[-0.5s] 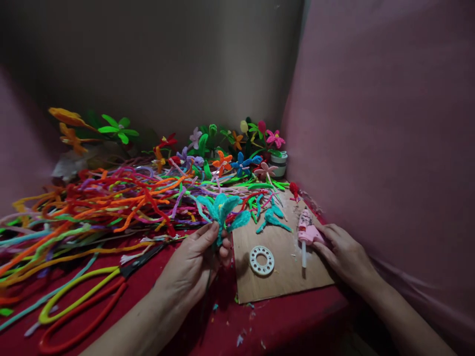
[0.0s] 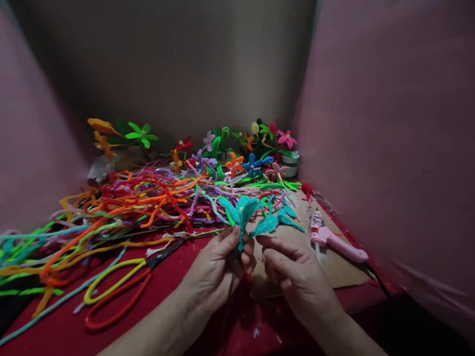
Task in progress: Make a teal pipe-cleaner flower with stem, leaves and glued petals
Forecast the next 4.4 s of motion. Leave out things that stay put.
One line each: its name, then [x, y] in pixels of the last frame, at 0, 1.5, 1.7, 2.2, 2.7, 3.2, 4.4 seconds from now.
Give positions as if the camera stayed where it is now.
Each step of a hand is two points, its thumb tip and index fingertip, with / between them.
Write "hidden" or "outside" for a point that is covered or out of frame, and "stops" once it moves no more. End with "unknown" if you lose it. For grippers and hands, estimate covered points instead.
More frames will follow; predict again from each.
teal pipe-cleaner flower: [243, 216] [257, 219] [256, 218] [257, 220] [258, 234] [264, 232] [267, 223]
left hand: [245, 228]/[246, 238] [252, 235]/[250, 236] [252, 237]/[248, 237] [254, 246]/[247, 241] [259, 254]/[260, 245] [258, 251]/[258, 236] [256, 220]/[257, 225]
right hand: [265, 252]/[259, 245] [249, 239]/[253, 241] [249, 239]/[254, 240] [251, 242]/[260, 246] [253, 254]/[257, 262] [260, 249]/[264, 263] [268, 229]/[253, 245]

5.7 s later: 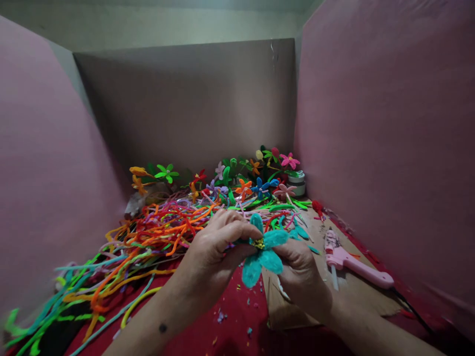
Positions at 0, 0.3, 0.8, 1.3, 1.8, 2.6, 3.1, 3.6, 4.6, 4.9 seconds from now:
teal pipe-cleaner flower: [260, 245] [262, 250] [258, 250] [258, 267] [259, 234] [269, 227] [261, 255] [264, 251] [263, 222] [260, 224]
left hand: [257, 246]/[265, 247] [259, 246]/[260, 255] [252, 234]/[256, 232] [278, 239]/[271, 245] [272, 266]/[274, 250] [247, 272]/[269, 255] [269, 223]/[260, 240] [260, 218]/[256, 237] [267, 239]/[264, 233] [267, 240]/[260, 234]
right hand: [263, 250]/[254, 265] [262, 254]/[254, 266] [263, 254]/[255, 266] [266, 260]/[259, 279] [270, 249]/[267, 264] [272, 245]/[277, 260] [271, 260]/[278, 284] [275, 257]/[279, 278] [263, 237]/[264, 235] [265, 242]/[269, 239]

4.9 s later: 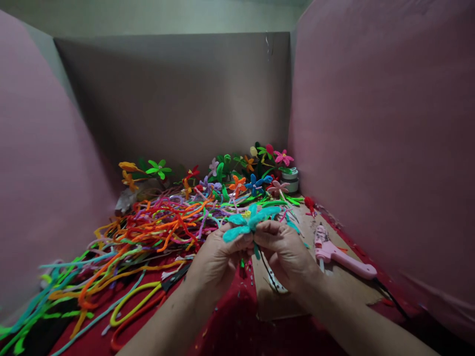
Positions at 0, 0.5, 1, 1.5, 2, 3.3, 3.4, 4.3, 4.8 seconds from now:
teal pipe-cleaner flower: [250, 220] [243, 224] [240, 224] [210, 210] [220, 219] [231, 227] [232, 228] [236, 229] [244, 234]
white perforated thread spool: [278, 281] [278, 281] [278, 281] [278, 281] [278, 278] [251, 246] [251, 246] hidden hidden
left hand: [256, 236]/[250, 230] [252, 246]/[249, 236] [251, 241]/[248, 232] [229, 221]/[223, 213] [230, 231]/[226, 228] [243, 238]/[242, 237] [244, 238]/[241, 238] [244, 241]/[245, 240] [253, 248]/[252, 248]
right hand: [254, 237]/[259, 234] [252, 240]/[258, 231] [252, 242]/[257, 233] [268, 221]/[269, 217] [281, 291]/[267, 268] [248, 251]/[249, 239] [249, 252]/[247, 242] [254, 241]/[254, 250] [248, 245]/[247, 251]

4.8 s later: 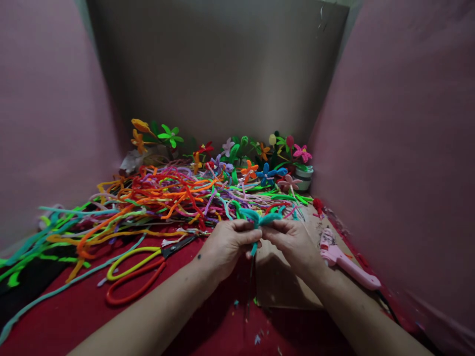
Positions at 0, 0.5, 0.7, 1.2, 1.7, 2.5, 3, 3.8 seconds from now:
teal pipe-cleaner flower: [258, 219] [261, 218] [261, 221] [271, 216] [271, 212] [272, 214] [276, 215] [270, 214]
left hand: [265, 234]/[263, 234] [266, 235]/[257, 242] [268, 239]/[264, 236] [266, 230]/[257, 224] [258, 237]/[267, 220] [260, 229]/[265, 222] [262, 229]/[263, 228] [258, 231]/[262, 233]
right hand: [261, 230]/[259, 236] [260, 231]/[271, 244] [259, 236]/[263, 239] [265, 224]/[263, 215] [269, 218]/[263, 222] [264, 222]/[265, 220] [268, 225]/[271, 230] [269, 224]/[275, 231]

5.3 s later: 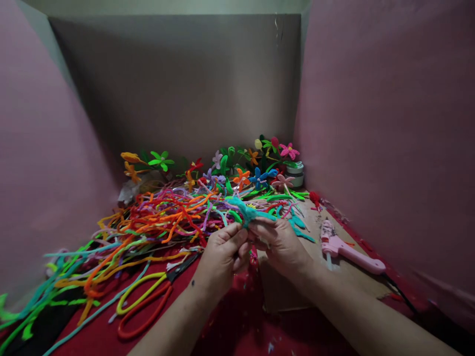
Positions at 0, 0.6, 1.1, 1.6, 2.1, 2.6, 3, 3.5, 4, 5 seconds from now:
right hand: [249, 225]/[250, 227] [245, 223]/[242, 221] [247, 223]/[245, 224] [250, 227]/[251, 232] [245, 232]/[239, 224] [251, 225]/[251, 234] [252, 225]/[247, 222] [251, 227]/[246, 224] [255, 222]/[253, 231] [254, 225]/[249, 223]

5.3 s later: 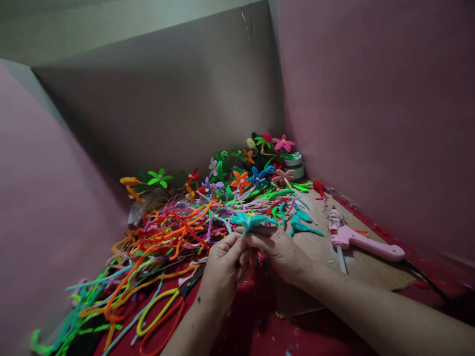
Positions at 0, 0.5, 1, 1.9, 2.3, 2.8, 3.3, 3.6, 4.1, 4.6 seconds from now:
teal pipe-cleaner flower: [250, 221] [255, 226] [251, 233] [248, 232] [248, 229] [247, 236] [245, 244] [245, 241] [247, 237] [243, 250]
left hand: [247, 235]/[247, 251] [245, 238]/[245, 237] [236, 236]/[230, 258] [251, 243]/[251, 254] [250, 246]/[250, 249] [222, 232]/[221, 215] [226, 241]/[235, 231] [205, 233]/[208, 220] [252, 265]/[268, 252] [259, 221]/[264, 213]
right hand: [248, 235]/[240, 239] [249, 238]/[248, 232] [254, 242]/[253, 256] [255, 241]/[249, 251] [255, 241]/[246, 249] [254, 246]/[247, 263] [252, 254]/[255, 273] [253, 250]/[255, 270] [252, 256]/[254, 267] [252, 261]/[258, 277]

